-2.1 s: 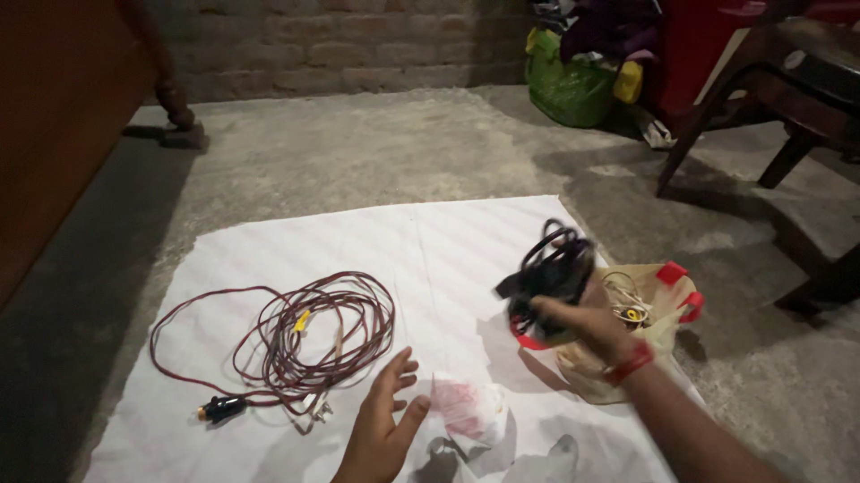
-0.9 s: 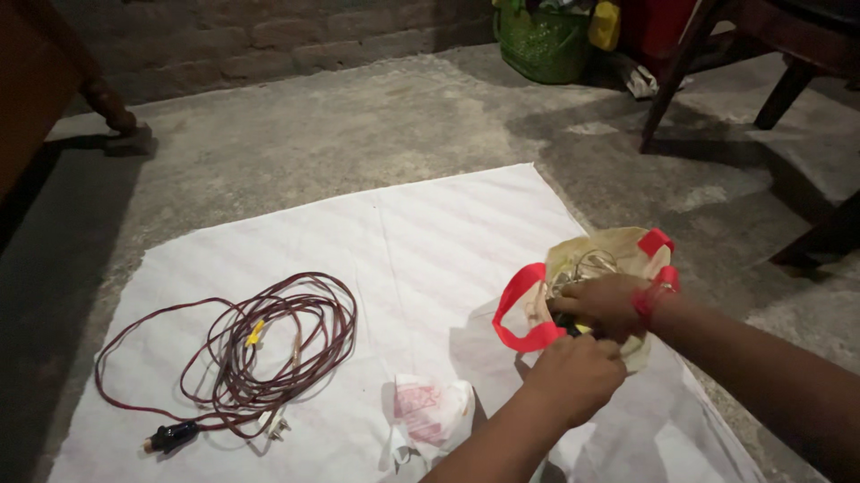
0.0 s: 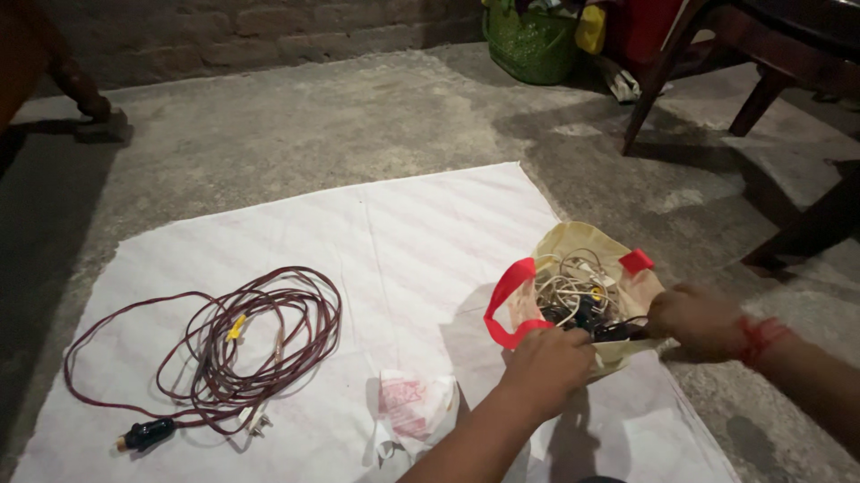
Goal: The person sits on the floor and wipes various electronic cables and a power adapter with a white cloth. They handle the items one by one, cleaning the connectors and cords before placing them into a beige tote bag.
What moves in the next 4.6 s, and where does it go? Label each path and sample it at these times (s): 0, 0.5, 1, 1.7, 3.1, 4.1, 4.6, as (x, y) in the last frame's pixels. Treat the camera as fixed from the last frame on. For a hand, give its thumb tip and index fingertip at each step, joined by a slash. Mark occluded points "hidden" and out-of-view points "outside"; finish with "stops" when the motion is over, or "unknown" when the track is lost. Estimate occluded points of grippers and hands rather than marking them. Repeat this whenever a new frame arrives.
beige tote bag with red handles: (586, 301) (582, 299) (575, 303) (410, 403) stops
coiled dark red cable with plugs: (253, 346) (253, 346) (253, 346) (252, 337) (224, 348) (239, 369) (248, 371)
left hand: (579, 368)/(584, 365) (569, 370)/(581, 367) (569, 387)/(585, 378) (161, 424)/(161, 403) (336, 464)/(346, 409) (289, 401)/(282, 365) (304, 410)/(310, 389)
right hand: (661, 358)/(651, 340) (666, 334)/(666, 327) (657, 335)/(631, 313) outside (388, 384)/(384, 389) outside (394, 355)/(375, 356)

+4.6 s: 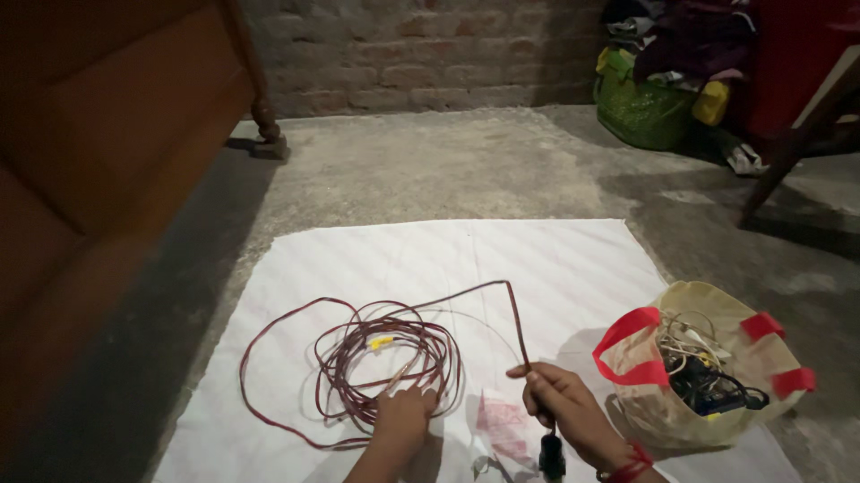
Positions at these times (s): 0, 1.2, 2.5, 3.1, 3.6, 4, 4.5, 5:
coiled dark red cable with plugs: (380, 369) (366, 366) (361, 355) (360, 379) (363, 391) (366, 372) (369, 361) (373, 344)
left hand: (421, 415)/(427, 397) (356, 382)/(381, 323) (360, 331)/(355, 317) (388, 350)/(376, 313) (406, 378)/(397, 360) (433, 393)/(412, 335) (479, 423)/(464, 356) (457, 401)/(459, 403)
right hand: (532, 378)/(512, 376) (512, 422)/(487, 409) (499, 366)/(481, 346) (481, 343)/(470, 337) (501, 358)/(494, 352) (516, 348)/(520, 332) (486, 385)/(473, 388) (507, 394)/(502, 413)

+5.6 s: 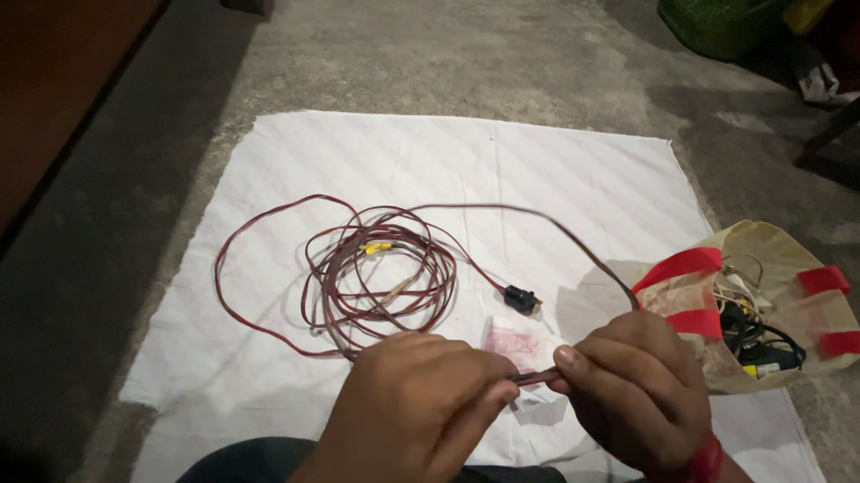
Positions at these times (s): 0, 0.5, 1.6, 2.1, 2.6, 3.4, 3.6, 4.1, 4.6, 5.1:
coiled dark red cable with plugs: (376, 279) (387, 276) (402, 276) (406, 276) (397, 286) (385, 286) (383, 288) (373, 295) stops
white cloth with pink stain: (519, 350) (519, 350) (519, 350) (519, 350) (519, 350) (519, 350) (519, 350) (520, 381) (522, 410) (499, 398)
left hand: (510, 393)/(504, 384) (491, 401)/(492, 394) (540, 413)/(518, 402) (526, 385)/(513, 367) (482, 350)/(481, 347) (463, 331)/(460, 327) (444, 320)/(443, 323) (445, 330)/(447, 327) (418, 320)/(419, 307) (422, 325)/(433, 322)
right hand: (538, 362)/(557, 346) (545, 416)/(528, 431) (563, 411)/(581, 396) (561, 387)/(550, 363) (517, 356)/(515, 339) (526, 318)/(533, 305) (582, 276)/(582, 278) (522, 371)/(540, 341) (555, 374)/(549, 350) (553, 371)/(524, 346)

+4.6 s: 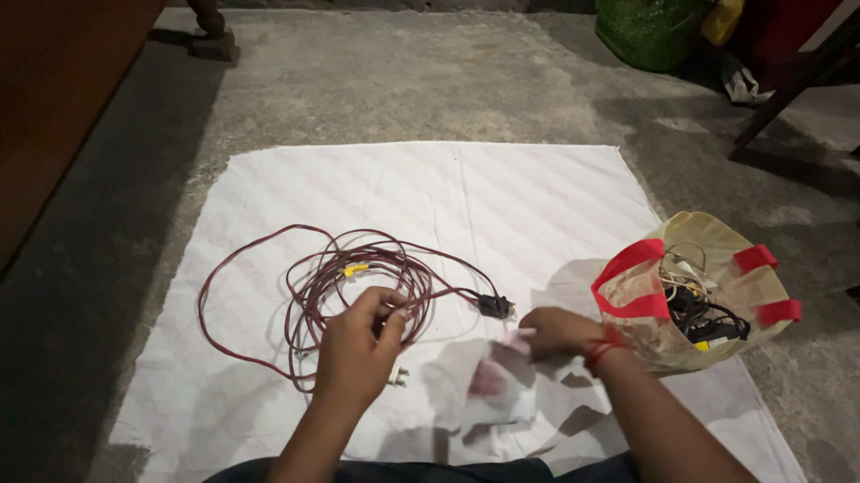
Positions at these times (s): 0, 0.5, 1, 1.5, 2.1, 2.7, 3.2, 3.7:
white cloth with pink stain: (501, 382) (474, 360) (488, 391) (466, 378) (467, 336) (503, 342) (477, 361) (477, 368)
left hand: (402, 313)/(401, 303) (406, 317)/(416, 315) (435, 350)/(435, 333) (421, 345)/(438, 335) (443, 337)/(446, 322) (416, 315)/(419, 306) (431, 337)/(431, 325) (435, 349)/(441, 341)
right hand: (532, 357)/(525, 337) (525, 347)/(498, 331) (513, 324)/(481, 339) (474, 356)/(474, 328) (493, 312)/(480, 284) (512, 333)/(495, 316) (488, 357)/(500, 320) (497, 366)/(509, 338)

